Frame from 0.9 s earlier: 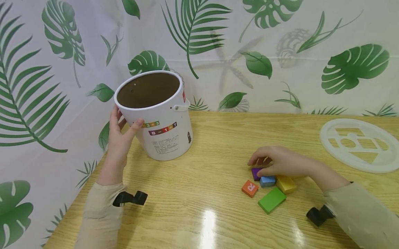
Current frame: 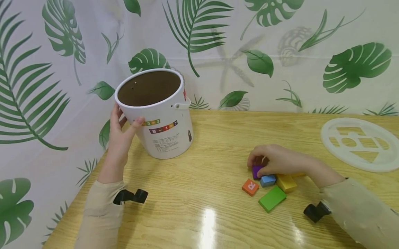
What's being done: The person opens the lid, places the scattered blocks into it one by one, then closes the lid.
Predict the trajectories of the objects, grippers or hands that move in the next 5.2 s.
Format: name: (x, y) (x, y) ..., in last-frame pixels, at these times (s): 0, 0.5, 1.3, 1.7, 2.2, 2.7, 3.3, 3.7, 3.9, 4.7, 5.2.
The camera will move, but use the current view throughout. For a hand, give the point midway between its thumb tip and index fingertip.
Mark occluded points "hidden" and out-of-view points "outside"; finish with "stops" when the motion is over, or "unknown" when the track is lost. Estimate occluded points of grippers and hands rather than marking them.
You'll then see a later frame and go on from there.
purple block: (257, 172) (257, 170) (243, 152) (231, 142) (214, 130) (200, 117) (176, 90) (163, 84) (161, 90) (162, 94) (163, 94)
right hand: (254, 168) (254, 166) (243, 150) (233, 140) (219, 128) (207, 115) (187, 90) (173, 84) (172, 89) (172, 93) (172, 93)

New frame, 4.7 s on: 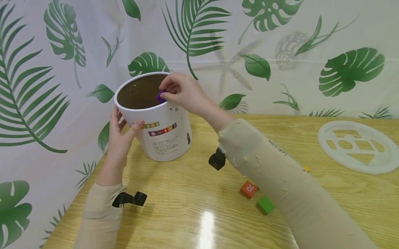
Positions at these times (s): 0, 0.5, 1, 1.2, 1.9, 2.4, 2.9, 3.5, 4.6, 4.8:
right hand: (171, 96) (171, 96) (171, 97) (171, 97) (175, 102) (204, 125) (234, 148) (256, 173) (260, 181) (258, 179)

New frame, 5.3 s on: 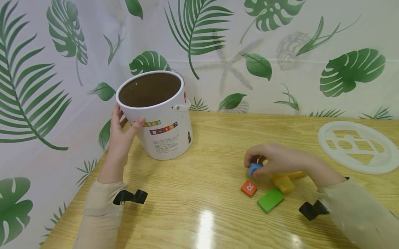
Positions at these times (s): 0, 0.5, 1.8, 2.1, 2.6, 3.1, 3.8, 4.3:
small blue block: (255, 169) (242, 153) (191, 107) (180, 94) (164, 89) (162, 94) (163, 95) hidden
right hand: (252, 169) (240, 155) (194, 109) (184, 98) (170, 91) (169, 97) stops

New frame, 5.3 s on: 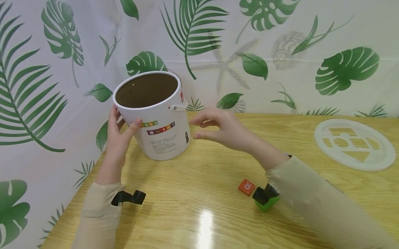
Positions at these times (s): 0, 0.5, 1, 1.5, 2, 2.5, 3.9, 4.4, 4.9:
orange block with letter R: (247, 187) (247, 187) (247, 187) (246, 187) (247, 187) (242, 185) (205, 126) (184, 106) (161, 90)
right hand: (199, 131) (228, 166) (242, 178) (244, 185) (245, 185) (242, 183) (208, 130) (189, 111) (168, 94)

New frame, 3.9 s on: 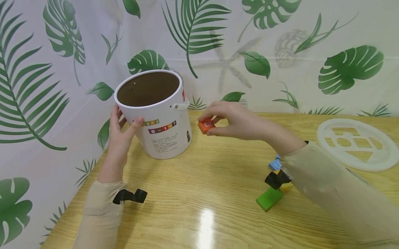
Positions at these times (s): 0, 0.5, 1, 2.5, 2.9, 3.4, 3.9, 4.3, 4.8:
orange block with letter R: (206, 125) (186, 105) (162, 88) (159, 94) (156, 101) hidden hidden hidden hidden
right hand: (209, 129) (191, 109) (169, 93) (166, 96) (167, 97) (167, 96) (173, 96) (196, 117) (226, 137)

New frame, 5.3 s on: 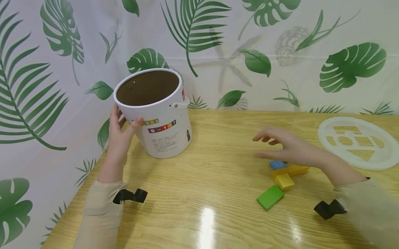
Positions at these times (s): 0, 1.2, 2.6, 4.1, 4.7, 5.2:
blue block with number 5: hidden (284, 154) (260, 143) (186, 102) (164, 89) (162, 90)
right hand: (258, 146) (278, 155) (257, 144) (191, 105) (171, 93) (169, 93)

